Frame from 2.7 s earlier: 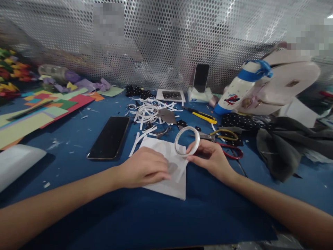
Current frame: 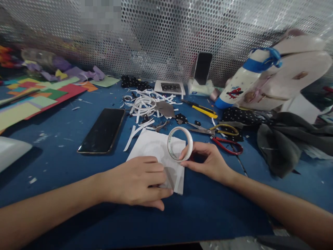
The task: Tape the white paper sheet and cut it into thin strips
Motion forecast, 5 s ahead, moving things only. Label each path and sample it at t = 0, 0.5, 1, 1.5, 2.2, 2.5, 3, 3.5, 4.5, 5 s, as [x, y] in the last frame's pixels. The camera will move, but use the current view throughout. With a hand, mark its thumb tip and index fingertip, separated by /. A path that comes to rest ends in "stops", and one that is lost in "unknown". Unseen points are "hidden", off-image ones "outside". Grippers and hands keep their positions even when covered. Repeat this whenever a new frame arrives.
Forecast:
white tape roll: [180, 144] [179, 144] [179, 144] [179, 145] [180, 146] [180, 147] [178, 145] [182, 140] [181, 137] [186, 129]
left hand: [167, 208]/[169, 193] [166, 209]/[173, 193] [166, 207]/[174, 192] [166, 207]/[175, 192] [167, 204]/[175, 193] [167, 204]/[176, 191] [167, 203]/[178, 191] [166, 200]/[178, 191] [166, 196]/[179, 191] [165, 195]/[179, 191]
right hand: [180, 166]/[180, 161] [179, 165]/[180, 161] [179, 165]/[180, 161] [178, 168]/[178, 162] [179, 167]/[180, 163] [179, 167]/[179, 163] [179, 163]/[176, 161] [179, 160]/[179, 157] [180, 153]/[178, 151] [182, 144]/[183, 143]

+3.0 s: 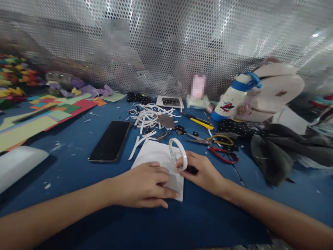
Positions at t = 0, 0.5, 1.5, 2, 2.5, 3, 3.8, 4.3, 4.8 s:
white tape roll: [178, 154] [181, 150] [180, 146] [185, 139] [184, 138] [182, 138] stops
left hand: [169, 208]/[178, 197] [167, 205]/[178, 197] [167, 202]/[180, 197] [167, 200]/[179, 197] [167, 199]/[179, 198] [167, 200]/[181, 199] [166, 202]/[179, 202] stops
right hand: [179, 171]/[177, 169] [179, 168]/[179, 165] [180, 161]/[178, 159] [181, 153]/[182, 152] [180, 151]/[180, 151] [179, 151]/[179, 151] [180, 150]/[179, 147] stops

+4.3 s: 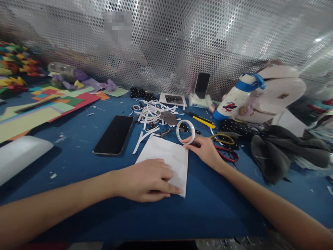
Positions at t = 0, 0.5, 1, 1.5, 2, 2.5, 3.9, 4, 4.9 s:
scissors with red and yellow handles: [216, 144] [216, 144] [216, 144] [216, 144] [216, 144] [216, 142] [211, 153] [213, 152] [214, 140]
left hand: [169, 195]/[184, 195] [169, 195]/[184, 195] [170, 194]/[183, 195] [170, 194]/[184, 195] [176, 160]/[186, 161] [189, 146]/[201, 143] [183, 144]/[197, 134] [183, 143]/[197, 132] [181, 147]/[199, 140]
right hand: [184, 145]/[182, 143] [185, 145]/[181, 142] [186, 143]/[181, 143] [185, 144]/[181, 144] [189, 144]/[188, 139] [227, 150]/[222, 141] [217, 161]/[220, 155] [217, 164]/[217, 150] [196, 146]/[190, 144]

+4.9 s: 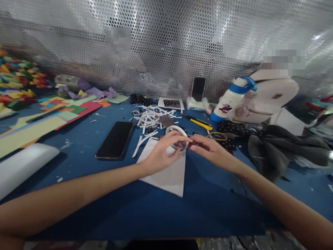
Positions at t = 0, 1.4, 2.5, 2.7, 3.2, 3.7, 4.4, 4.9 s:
white tape roll: [177, 139] [190, 140] [192, 153] [192, 154] [193, 154] [193, 151] stops
white paper sheet: [163, 169] [163, 169] [162, 166] [161, 165] [162, 160] stops
left hand: [177, 149]/[193, 143] [194, 166]/[192, 169] [175, 208]/[176, 195] [174, 206]/[176, 195] [174, 199]/[178, 192] [171, 187]/[181, 187] [171, 190]/[181, 189] [172, 191]/[183, 188]
right hand: [191, 148]/[186, 146] [190, 152]/[189, 150] [184, 177]/[184, 165] [183, 178]/[184, 166] [186, 177]/[187, 164] [185, 173]/[186, 162] [184, 171]/[184, 160] [183, 170]/[183, 161]

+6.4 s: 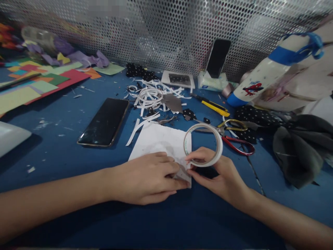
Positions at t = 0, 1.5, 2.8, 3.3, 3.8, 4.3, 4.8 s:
white tape roll: [203, 145] [192, 134] [191, 124] [195, 117] [194, 117] [190, 117] [188, 123]
white paper sheet: [162, 153] [161, 157] [161, 154] [162, 154] [162, 152] [162, 152] [155, 169]
left hand: [174, 191]/[190, 188] [175, 191]/[188, 187] [172, 194]/[190, 188] [173, 192]/[192, 190] [173, 191]/[192, 189] [174, 192]/[194, 191] [183, 147]/[194, 142]
right hand: [191, 168]/[187, 161] [192, 145]/[186, 147] [189, 138]/[185, 138] [190, 132]/[187, 131] [190, 130]/[186, 130] [189, 130]/[186, 132] [189, 140]/[185, 141]

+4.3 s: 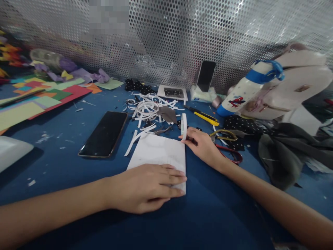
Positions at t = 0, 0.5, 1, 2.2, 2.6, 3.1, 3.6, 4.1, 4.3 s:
white tape roll: [184, 128] [181, 134] [185, 136] [182, 138] [179, 136] [167, 123] [164, 139] [169, 143] [178, 150]
white paper sheet: [159, 161] [152, 177] [151, 178] [150, 180] stops
scissors with red and yellow handles: [219, 142] [219, 142] [215, 140] [210, 166] [211, 164] [219, 158] [212, 149] stops
left hand: [169, 199]/[188, 197] [177, 156]/[186, 151] [177, 154]/[191, 151] [174, 153]/[190, 150] [172, 153]/[189, 148] [168, 150]/[187, 134] [168, 153]/[186, 139] [175, 161]/[191, 152] [178, 163]/[187, 151]
right hand: [183, 140]/[181, 141] [183, 148]/[180, 150] [223, 148]/[219, 137] [220, 175]/[227, 174] [219, 173]/[221, 170] [226, 178]/[219, 155] [212, 143]/[203, 141] [179, 150]/[173, 155] [178, 158]/[173, 166]

